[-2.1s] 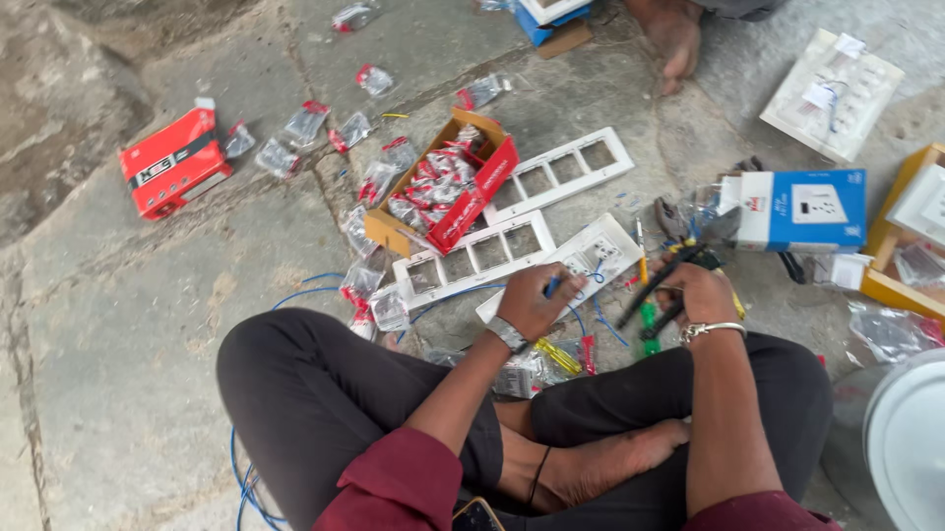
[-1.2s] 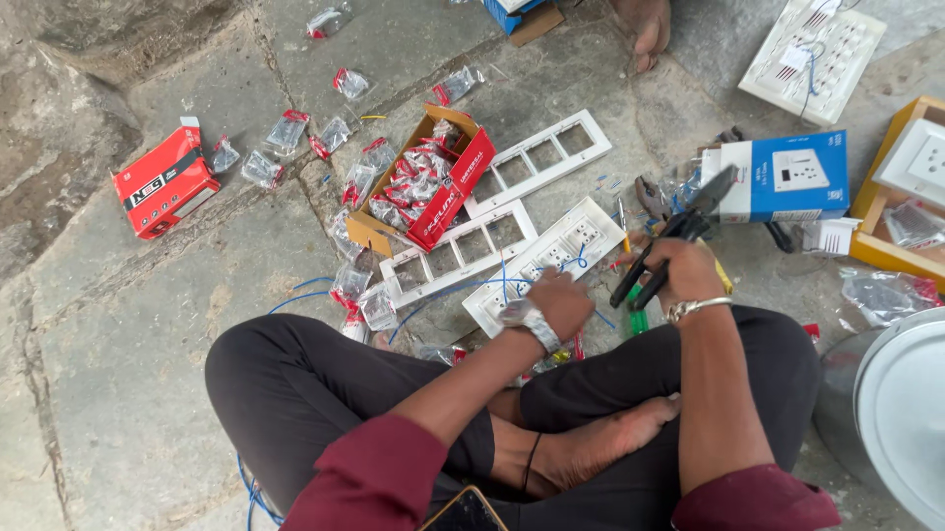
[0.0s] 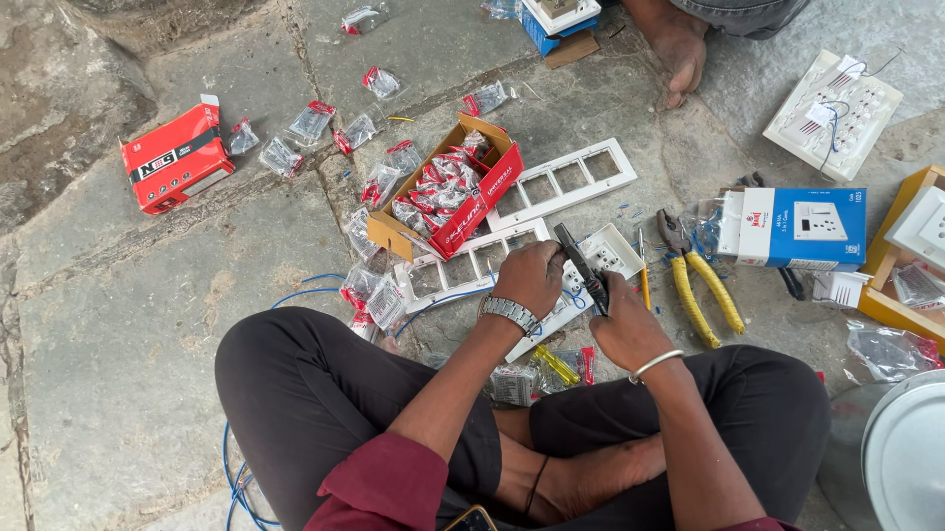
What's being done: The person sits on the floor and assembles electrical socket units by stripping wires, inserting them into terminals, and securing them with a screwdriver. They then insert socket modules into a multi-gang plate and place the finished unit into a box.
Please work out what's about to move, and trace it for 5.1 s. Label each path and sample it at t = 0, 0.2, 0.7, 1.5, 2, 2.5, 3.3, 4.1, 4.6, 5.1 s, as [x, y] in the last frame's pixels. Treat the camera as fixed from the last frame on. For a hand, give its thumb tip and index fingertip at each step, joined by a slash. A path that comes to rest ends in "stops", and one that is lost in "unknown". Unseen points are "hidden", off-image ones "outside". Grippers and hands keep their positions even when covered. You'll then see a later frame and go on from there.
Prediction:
black wire stripper: [589, 279] [590, 279] [590, 279] [697, 256] [667, 268] stops
long blue wire: [427, 307] [427, 307] [427, 307] [427, 307] [396, 290] [396, 306] [397, 302] [407, 299] [408, 299] [416, 299]
left hand: [560, 258]/[558, 259] [558, 258]/[557, 256] [604, 311]/[561, 269] [544, 213]/[550, 224] [482, 273]/[486, 266] [544, 309]/[549, 308] [568, 327]/[573, 318] [573, 318]/[575, 307] [569, 318]/[572, 308] [583, 331]/[578, 321]
right hand: [601, 319]/[609, 277] [598, 322]/[607, 280] [597, 312]/[598, 298] [677, 282]/[713, 276] [530, 290]/[535, 271] [570, 315]/[567, 310] [579, 313]/[573, 304] [595, 313]/[597, 307] [587, 315]/[593, 306] [616, 315]/[612, 327]

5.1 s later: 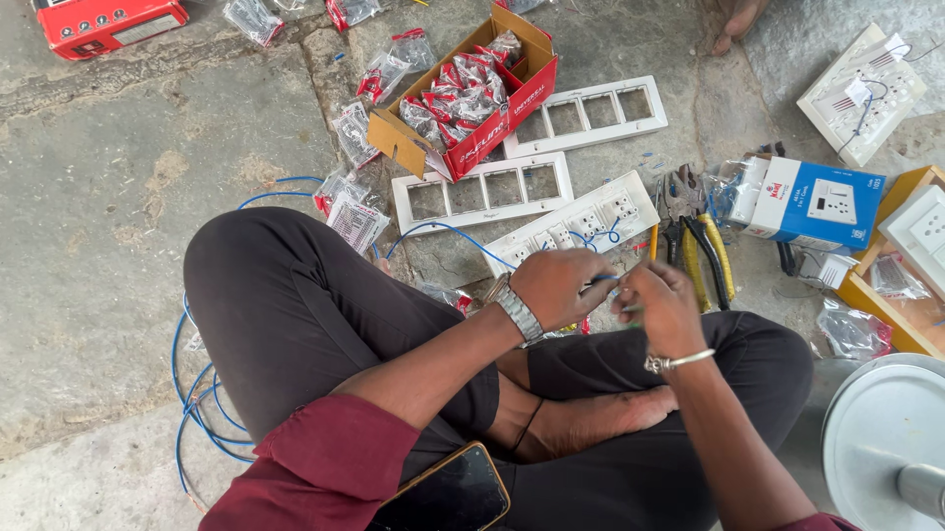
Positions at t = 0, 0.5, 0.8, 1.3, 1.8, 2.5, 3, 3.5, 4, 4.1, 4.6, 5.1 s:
left hand: [610, 287]/[603, 276] [606, 288]/[602, 274] [610, 285]/[608, 274] [604, 283]/[604, 273] [601, 291]/[603, 283] [599, 287]/[600, 277] [603, 286]/[606, 277] [600, 286]/[602, 277] [599, 284]/[600, 274] [598, 285]/[600, 275] [596, 276]/[596, 266] [587, 290]/[588, 280]
right hand: [636, 275]/[627, 286] [622, 299]/[637, 264] [623, 297]/[625, 289] [617, 293]/[623, 272] [616, 299]/[615, 291] [610, 309]/[626, 288] [611, 309]/[609, 300] [617, 292]/[614, 297] [613, 290]/[618, 279] [612, 290]/[621, 282] [625, 297]/[636, 275] [621, 279]/[615, 272]

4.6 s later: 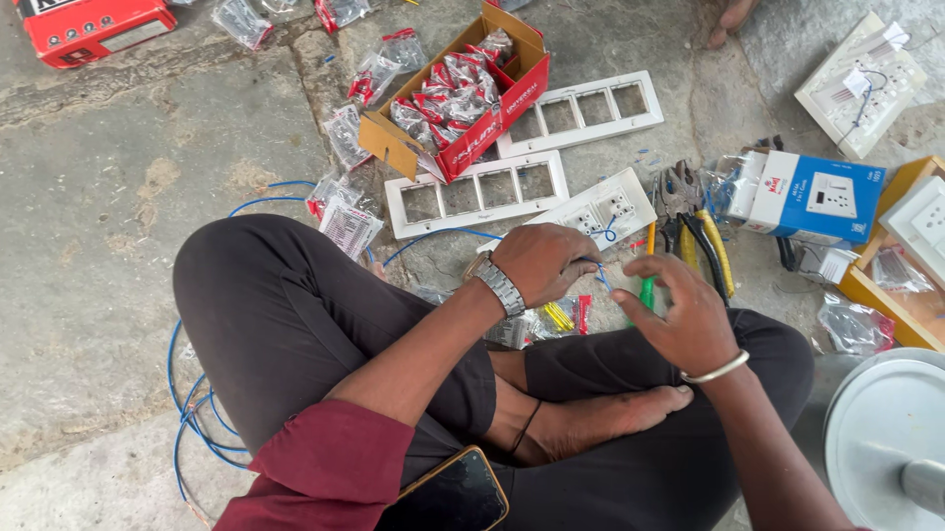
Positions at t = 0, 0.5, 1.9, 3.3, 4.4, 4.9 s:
yellow screwdriver: [557, 314] [557, 314] [674, 241] [631, 220] [644, 225] [642, 228]
white multi-gang plate with sockets: [569, 226] [569, 226] [582, 239] stops
left hand: [593, 272]/[592, 262] [583, 287]/[585, 276] [562, 238]/[560, 230] [564, 235]/[572, 226] stops
right hand: [622, 293]/[633, 271] [618, 275]/[611, 268] [677, 250]/[681, 232] [633, 223]/[648, 221] [648, 222]/[673, 236] [649, 209]/[678, 229]

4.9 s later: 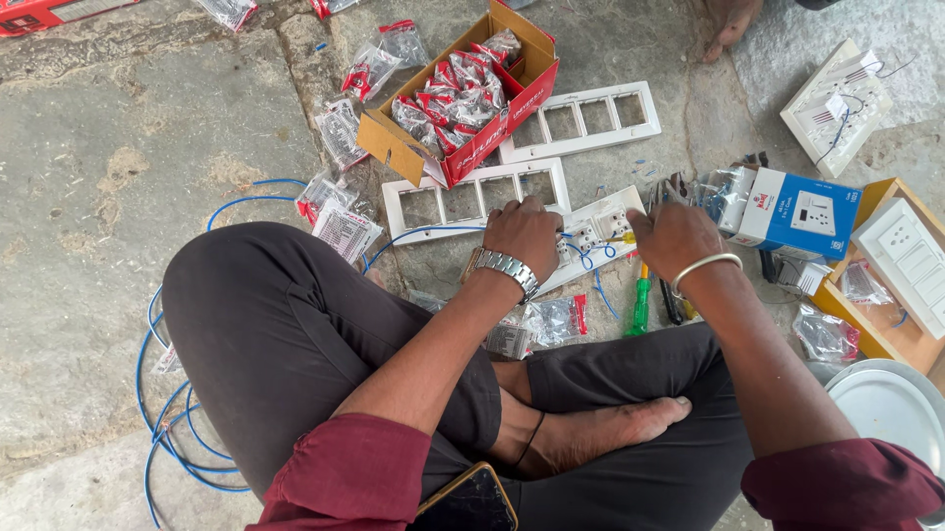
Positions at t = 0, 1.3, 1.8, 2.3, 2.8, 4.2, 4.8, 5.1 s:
yellow screwdriver: [628, 237] [639, 223] [598, 238] stops
white multi-gang plate with sockets: [565, 248] [552, 247] [544, 246] [538, 245] [535, 244] stops
long blue wire: [425, 227] [404, 246] [403, 246] [401, 257] [394, 260] [418, 247] stops
left hand: [551, 241]/[556, 233] [537, 244]/[538, 242] [529, 238]/[541, 238] [542, 238]/[544, 242] [544, 243]/[542, 245] [556, 253]/[553, 251] stops
right hand: [631, 217]/[657, 238] [619, 223]/[624, 215] [579, 247]/[590, 239] stops

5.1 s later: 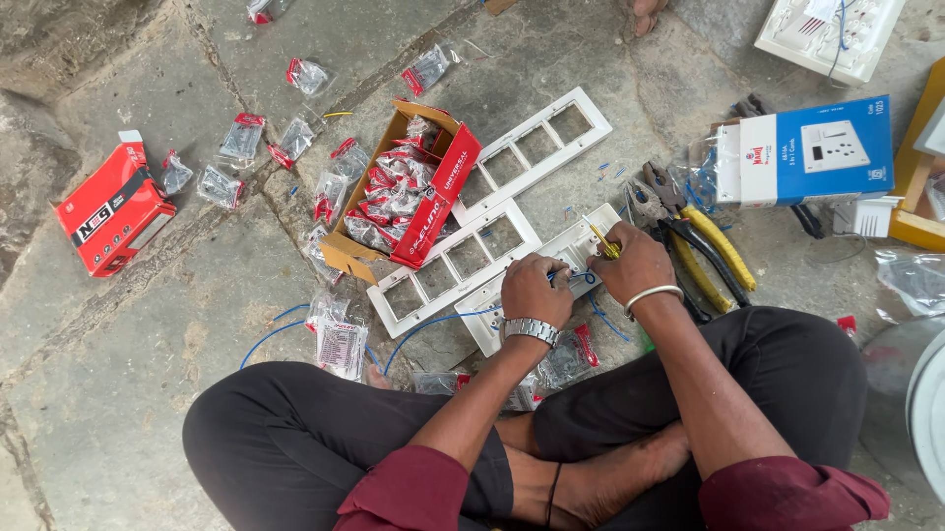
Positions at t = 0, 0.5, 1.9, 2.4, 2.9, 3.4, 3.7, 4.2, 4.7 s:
yellow screwdriver: [604, 242] [595, 260] [637, 261] [633, 260] [608, 262] [612, 258] [614, 260] stops
white multi-gang plate with sockets: [543, 277] [552, 275] [565, 273] [567, 272] [572, 271] [578, 271] [583, 272] [589, 270] [592, 270]
long blue wire: [428, 320] [430, 314] [446, 308] [447, 310] [452, 309] [457, 308] [459, 309] stops
left hand: [566, 271]/[561, 272] [569, 271]/[564, 268] [587, 266]/[582, 259] [589, 264]/[586, 259] [596, 265]/[592, 260] [600, 262]/[601, 259] [597, 260]/[603, 256] [608, 268]/[611, 262] [607, 260]/[612, 256]
right hand: [588, 262]/[609, 248] [590, 275]/[595, 263] [623, 268]/[625, 253] [623, 270]/[625, 253] [617, 268]/[602, 253] [636, 258]/[618, 231] [644, 251]/[623, 222] [656, 255]/[662, 246] [643, 251]/[621, 225]

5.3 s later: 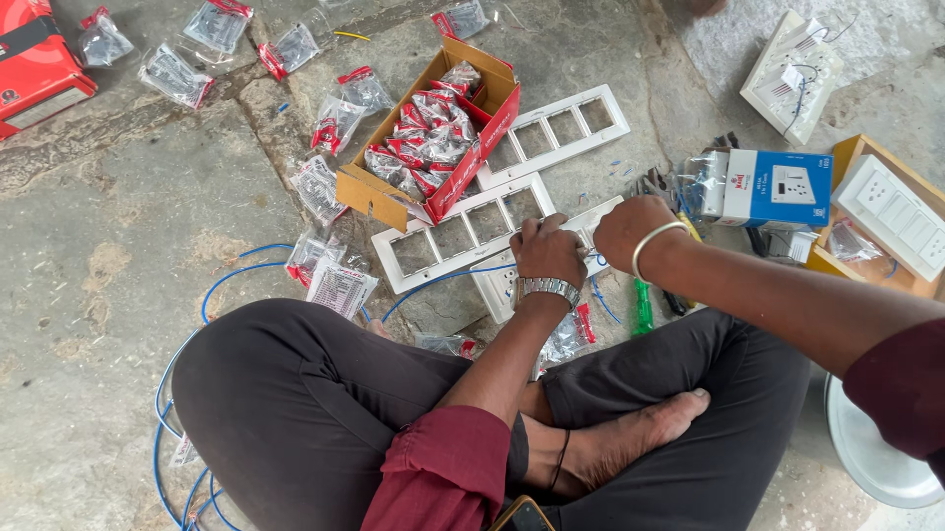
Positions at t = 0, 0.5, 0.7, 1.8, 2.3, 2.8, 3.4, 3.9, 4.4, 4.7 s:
yellow screwdriver: [595, 249] [594, 248] [595, 249] [593, 252] [613, 254] [612, 286] [608, 286] [600, 282] [605, 282] [614, 277]
left hand: [574, 257]/[578, 252] [575, 252]/[581, 248] [576, 256]/[578, 250] [577, 256]/[579, 251] [592, 270]/[573, 207] [584, 271]/[568, 235] [584, 269]/[570, 236] [583, 272]/[569, 236] [583, 278]/[565, 235] [574, 284]/[545, 227]
right hand: [625, 244]/[631, 238] [614, 244]/[604, 225] [623, 249]/[629, 243] [612, 249]/[614, 239] [626, 274]/[609, 254] [610, 286]/[600, 260] [611, 289]/[606, 283] [622, 310]/[611, 283] [610, 278]/[591, 286] [599, 279]/[603, 281]

